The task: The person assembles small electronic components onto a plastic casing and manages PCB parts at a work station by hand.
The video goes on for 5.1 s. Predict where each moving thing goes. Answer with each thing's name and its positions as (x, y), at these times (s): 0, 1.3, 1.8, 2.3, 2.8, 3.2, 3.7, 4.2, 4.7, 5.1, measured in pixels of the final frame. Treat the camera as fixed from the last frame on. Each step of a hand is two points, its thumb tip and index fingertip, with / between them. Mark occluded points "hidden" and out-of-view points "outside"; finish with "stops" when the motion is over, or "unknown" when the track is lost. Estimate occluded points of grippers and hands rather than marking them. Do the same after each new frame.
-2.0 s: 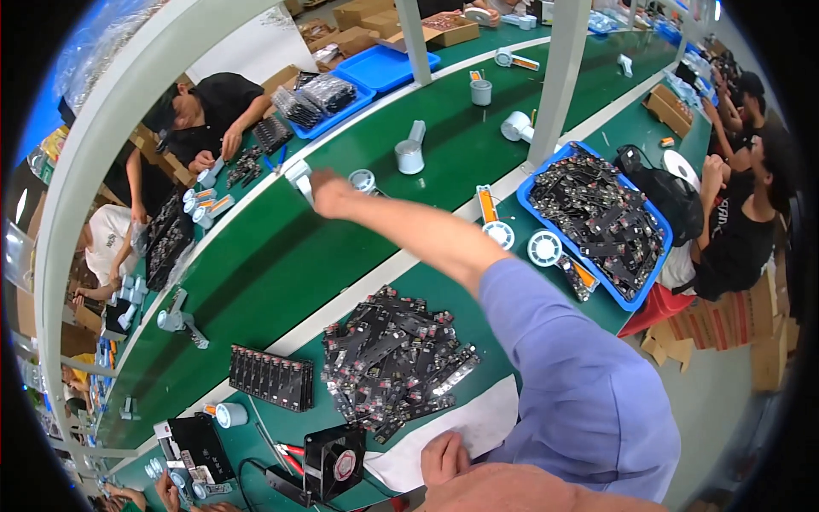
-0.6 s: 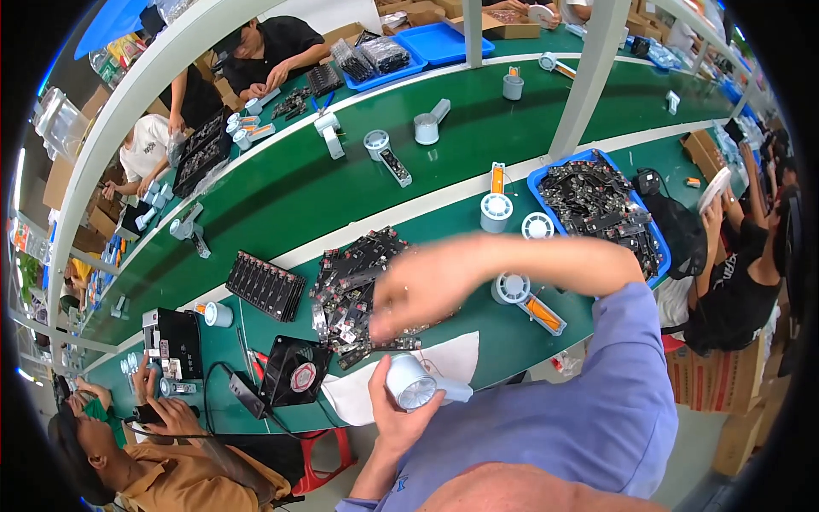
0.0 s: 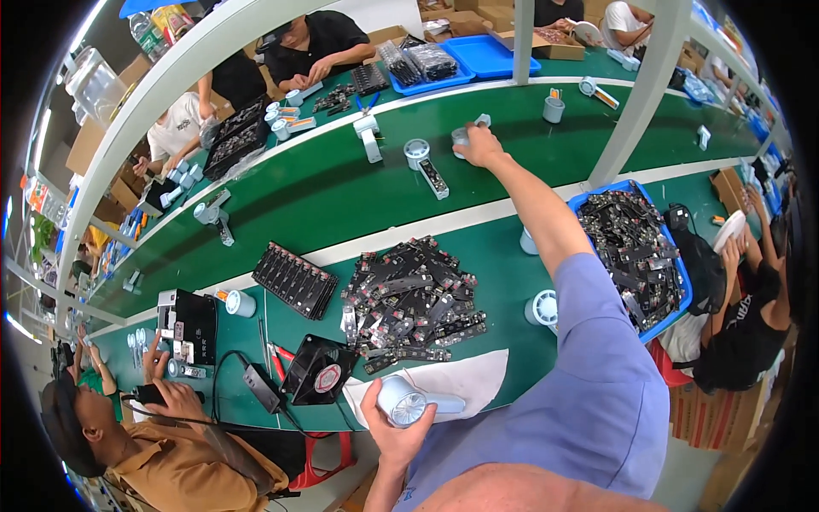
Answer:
light blue fan casing with orange battery: (412, 402) (434, 379) (441, 391) stops
light blue fan casing: (468, 134) (495, 247) stops
narrow black circuit board: hidden hidden hidden (451, 323) (483, 344) (482, 366) (473, 380) (477, 374) (467, 375) (467, 375)
left hand: (432, 409)/(374, 381) (430, 416)/(398, 378) (441, 419)/(443, 407) (437, 401)/(436, 395) (447, 391)/(443, 384) (447, 385)/(444, 378) stops
right hand: (453, 147)/(468, 125) (474, 384)/(460, 364) (474, 359)/(465, 340) (466, 328)/(458, 317) (476, 340)/(458, 337) (472, 366)/(463, 352) (459, 383)/(457, 365) (465, 377)/(464, 362) (462, 383)/(458, 372) (464, 380)/(458, 368)

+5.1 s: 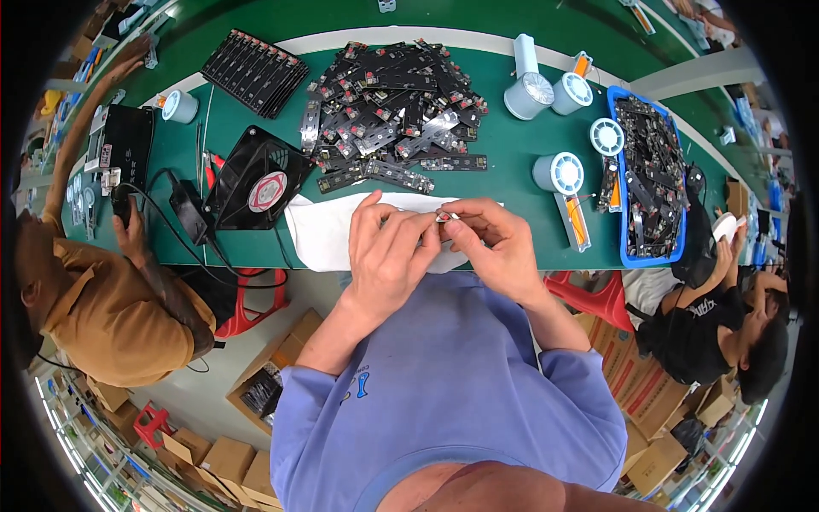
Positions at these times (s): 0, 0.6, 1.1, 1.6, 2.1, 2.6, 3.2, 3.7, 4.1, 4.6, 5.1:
light blue fan casing with orange battery: (422, 228) (424, 229) (425, 228) (426, 228) (424, 227) (420, 229) (415, 232) (402, 231) (421, 228) (409, 222) (416, 228)
narrow black circuit board: (453, 221) (460, 231) (460, 229) (460, 227) (463, 230) (459, 232) (460, 225) (455, 226) (472, 212) (457, 218) (456, 231)
left hand: (430, 228)/(430, 219) (430, 232)/(431, 218) (430, 229)/(433, 215) (432, 230)/(433, 218) (429, 229)/(433, 220) (428, 231)/(434, 222) (422, 238)/(414, 213) (422, 245)/(429, 236) (434, 249)/(440, 238) (426, 232)/(427, 225) (433, 237)/(435, 230)
right hand: (449, 226)/(442, 209) (446, 235)/(444, 211) (447, 232)/(445, 209) (448, 232)/(445, 208) (446, 228)/(447, 208) (443, 231)/(442, 214) (439, 222)/(439, 204) (444, 234)/(437, 207) (454, 225)/(458, 198) (453, 227)/(449, 209) (451, 237)/(446, 225)

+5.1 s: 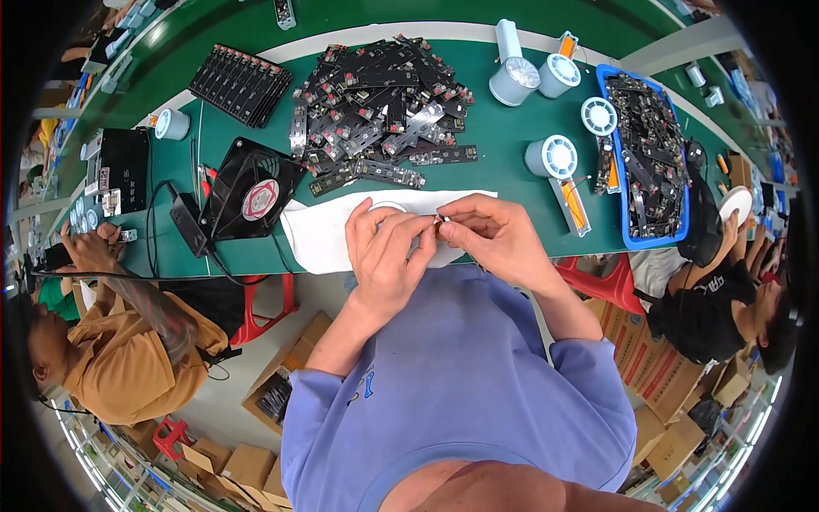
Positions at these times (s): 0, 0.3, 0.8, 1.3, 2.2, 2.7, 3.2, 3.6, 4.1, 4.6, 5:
narrow black circuit board: (448, 221) (446, 218) (453, 222) (437, 269) (427, 260) (428, 268) (417, 250) (451, 244) (464, 231) (449, 221) (445, 215)
left hand: (426, 229)/(426, 222) (427, 227)/(426, 218) (433, 230)/(433, 219) (422, 243)/(420, 230) (424, 268)/(419, 248) (424, 273)/(412, 256) (408, 259)/(394, 249) (415, 237)/(412, 219) (417, 233)/(424, 213) (403, 240)/(413, 225) (411, 237)/(412, 223)
right hand: (443, 227)/(438, 216) (441, 226)/(436, 213) (450, 226)/(447, 211) (438, 234)/(438, 230) (434, 247)/(431, 240) (434, 254)/(426, 243) (422, 277)/(433, 234) (450, 260)/(461, 217) (463, 239)/(461, 209) (455, 239)/(453, 210) (459, 235)/(453, 208)

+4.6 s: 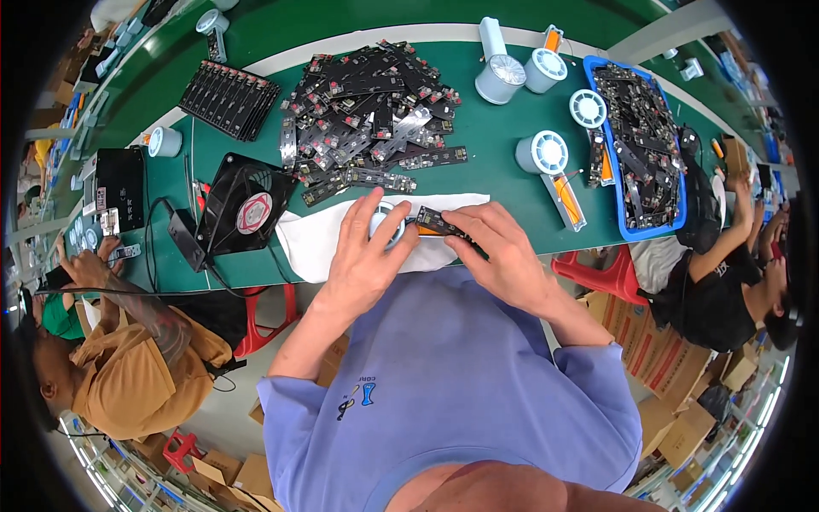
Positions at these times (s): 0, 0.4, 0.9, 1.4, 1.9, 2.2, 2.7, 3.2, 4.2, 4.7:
light blue fan casing with orange battery: (404, 227) (407, 221) (407, 226) (406, 232) (407, 223) (408, 225) (408, 227) outside outside outside
light blue fan casing with orange battery: (545, 64) (545, 64) (545, 64) (545, 64) (545, 64) (545, 64) (545, 64) (545, 64) (545, 64) (534, 37)
narrow black circuit board: (444, 227) (439, 221) (431, 222) (440, 219) (431, 221) (433, 219) (434, 225) outside outside outside
left hand: (400, 247)/(409, 231) (407, 243)/(407, 230) (412, 241)/(414, 208) (399, 250)/(417, 236) (407, 246)/(410, 229) (411, 239)/(414, 214) (403, 246)/(411, 231) (397, 247)/(407, 226) (387, 241)/(400, 233) (408, 263)/(403, 245)
right hand: (451, 244)/(448, 215) (455, 239)/(447, 213) (460, 240)/(442, 214) (447, 241)/(440, 218) (460, 242)/(442, 215) (463, 238)/(435, 211) (471, 238)/(445, 214) (393, 9)/(397, 3) (531, 28)/(543, 23) (539, 2)/outside

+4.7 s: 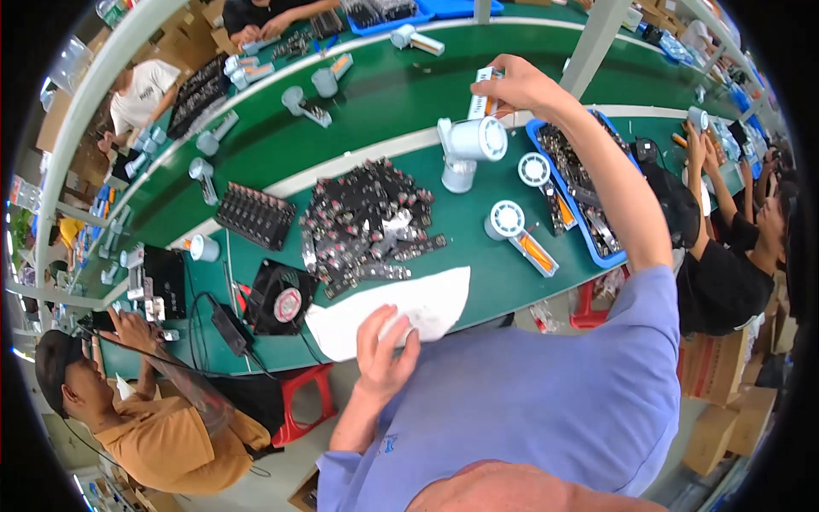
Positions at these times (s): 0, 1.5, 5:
light blue fan casing with orange battery: (480, 125) (411, 305) (382, 311)
left hand: (414, 333)/(405, 315) (402, 314)/(400, 300) unknown
right hand: (474, 95)/(488, 85) (408, 233)/(391, 217) (612, 216)/(454, 64)

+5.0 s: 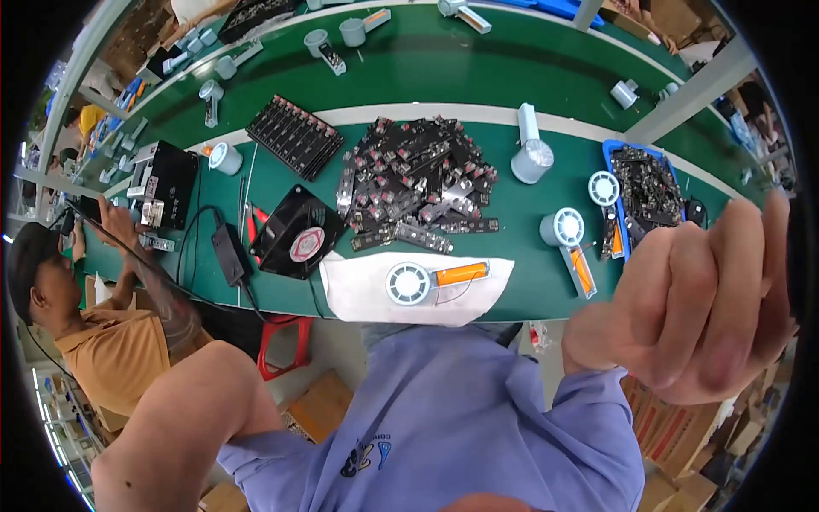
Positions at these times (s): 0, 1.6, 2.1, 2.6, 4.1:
narrow black circuit board: hidden hidden hidden (775, 339) (469, 278)
right hand: (785, 306)/(708, 76) (592, 135)/(537, 116) unknown

